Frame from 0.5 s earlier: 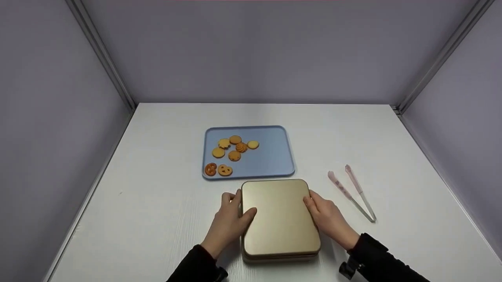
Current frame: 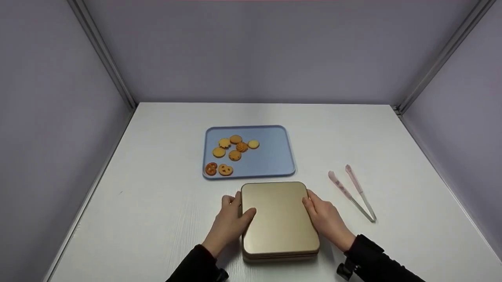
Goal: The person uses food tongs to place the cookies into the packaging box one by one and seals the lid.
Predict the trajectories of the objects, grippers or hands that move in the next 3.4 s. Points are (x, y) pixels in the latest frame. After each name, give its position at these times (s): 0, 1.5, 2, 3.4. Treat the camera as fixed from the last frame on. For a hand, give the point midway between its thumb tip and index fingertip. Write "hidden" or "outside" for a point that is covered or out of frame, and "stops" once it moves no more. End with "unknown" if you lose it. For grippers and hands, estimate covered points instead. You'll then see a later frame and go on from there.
left hand: (245, 200) (259, 246) (266, 246) (267, 241)
right hand: (304, 195) (296, 245) (293, 245) (289, 241)

